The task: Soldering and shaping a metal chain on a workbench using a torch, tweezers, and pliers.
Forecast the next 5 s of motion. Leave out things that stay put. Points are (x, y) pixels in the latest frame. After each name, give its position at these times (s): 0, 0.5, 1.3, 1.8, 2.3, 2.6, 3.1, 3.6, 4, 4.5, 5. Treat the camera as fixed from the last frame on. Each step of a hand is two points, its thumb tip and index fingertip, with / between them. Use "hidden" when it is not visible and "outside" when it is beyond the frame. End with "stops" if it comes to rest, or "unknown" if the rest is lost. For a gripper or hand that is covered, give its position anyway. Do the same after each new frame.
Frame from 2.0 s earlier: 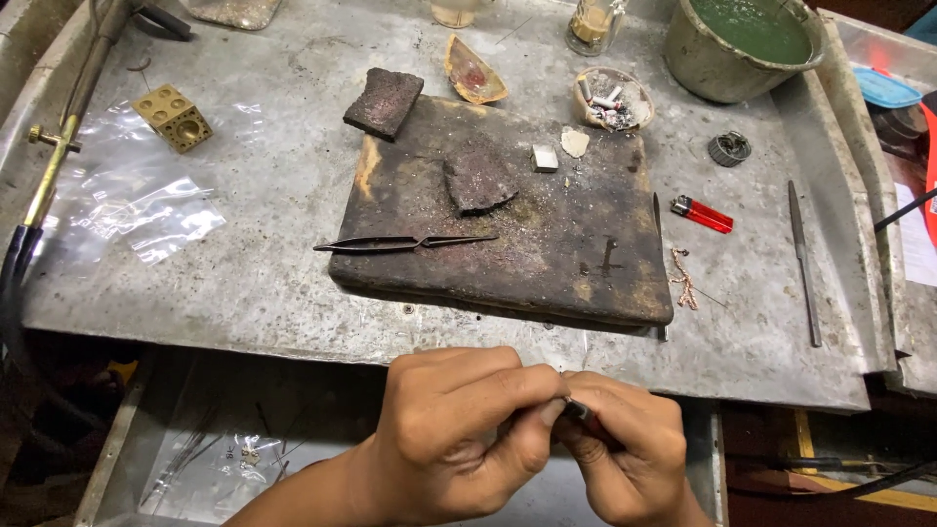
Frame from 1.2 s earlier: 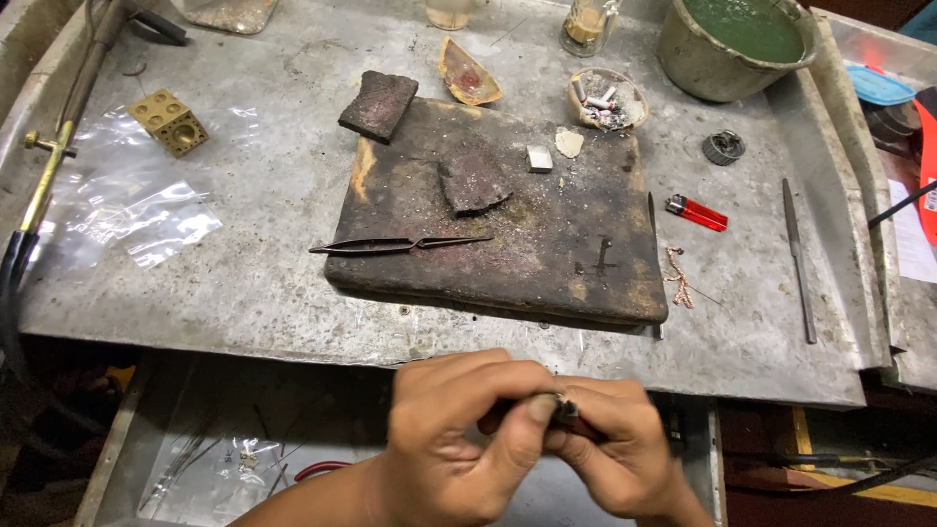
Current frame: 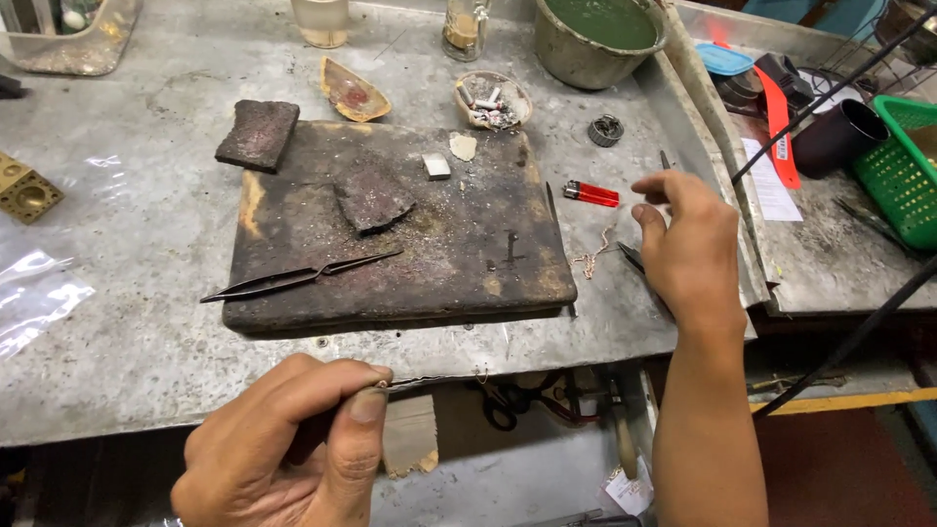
copper-colored chain: (594, 255) (596, 263) (594, 270) (592, 285) (550, 331) (503, 384) (496, 386) (492, 388) (488, 390) (479, 378) (476, 387)
dark metal chain: (382, 384) (388, 382) (409, 374) (424, 369) (468, 378) (477, 388) (480, 386) (478, 388) (470, 384) (461, 378) (459, 388)
left hand: (378, 383)/(383, 369) (376, 380)/(390, 368) (399, 374)/(406, 363) (418, 364)/(421, 361) (456, 383)/(462, 378) (469, 394)/(473, 384) (472, 391)/(476, 387) (468, 395)/(473, 385) (465, 406)/(467, 382) (451, 393)/(454, 380) (456, 391)/(452, 397)
right hand: (645, 206)/(637, 188) (601, 261)/(599, 251) (616, 293)/(612, 289) (599, 226)/(597, 232) (570, 323)/(569, 326) (511, 389)/(513, 378) (504, 391)/(505, 380) (502, 389)/(505, 382) (499, 391)/(500, 385) (491, 373)/(493, 373) (491, 388)/(489, 383)

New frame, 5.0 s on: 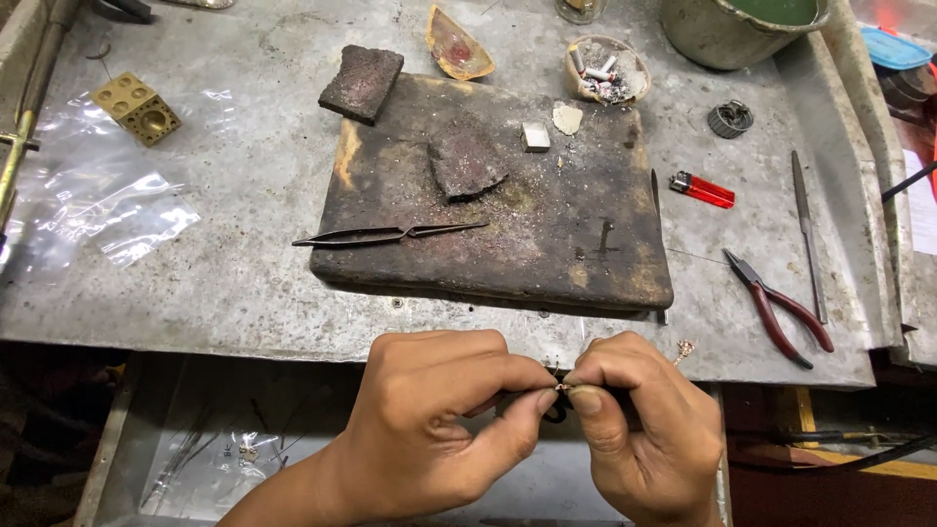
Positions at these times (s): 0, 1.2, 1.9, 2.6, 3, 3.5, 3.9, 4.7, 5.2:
copper-colored chain: (567, 386) (565, 384) (568, 391) (569, 392) (571, 395) (584, 406) (584, 387) stops
dark metal chain: (556, 386) (552, 385) (556, 395) (562, 399) (566, 401) (579, 411) (575, 389) (525, 414) (531, 395)
left hand: (553, 389)/(546, 395) (552, 387)/(540, 392) (551, 403)/(547, 408) (553, 406)/(554, 400) (557, 409)/(555, 409) (563, 420)/(583, 399) (578, 409)/(565, 398) (582, 411)/(561, 415) (573, 409)/(565, 398)
right hand: (587, 392)/(578, 383) (580, 384)/(574, 373) (587, 392)/(582, 384) (587, 397)/(583, 393) (587, 402)/(578, 397) (601, 412)/(583, 406) (599, 381)/(592, 387) (598, 372)/(590, 382) (600, 383)/(594, 384)

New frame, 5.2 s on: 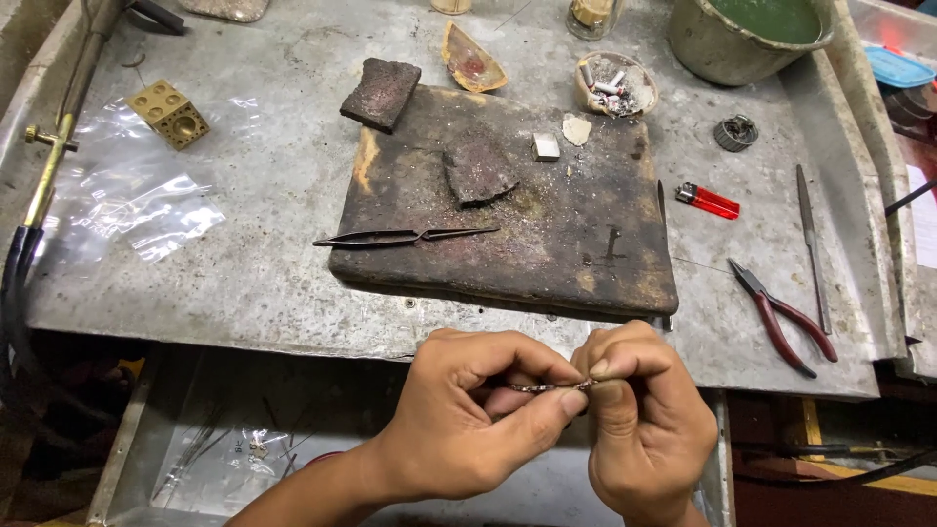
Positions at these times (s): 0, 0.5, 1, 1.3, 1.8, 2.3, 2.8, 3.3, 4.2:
copper-colored chain: (589, 384) (582, 392) (589, 389) (585, 387) (576, 387) (571, 391) (571, 398) (570, 399) (578, 394)
dark metal chain: (539, 388) (533, 390) (580, 392) (578, 389) (572, 387) (566, 392) hidden hidden (565, 394)
left hand: (578, 401)/(571, 392) (569, 402)/(567, 393) (576, 397)/(577, 391) (568, 391)/(572, 386) (571, 391)/(564, 391) (566, 389)/(544, 403) (565, 399)/(541, 413) (563, 399)/(543, 408) (567, 402)/(576, 402)
right hand: (605, 377)/(599, 380) (594, 393)/(601, 386) (608, 383)/(602, 375) (604, 386)/(602, 380) (593, 386)/(595, 379) (588, 395)/(588, 388) (583, 397)/(579, 394) (574, 408)/(578, 400) (596, 391)/(592, 383)

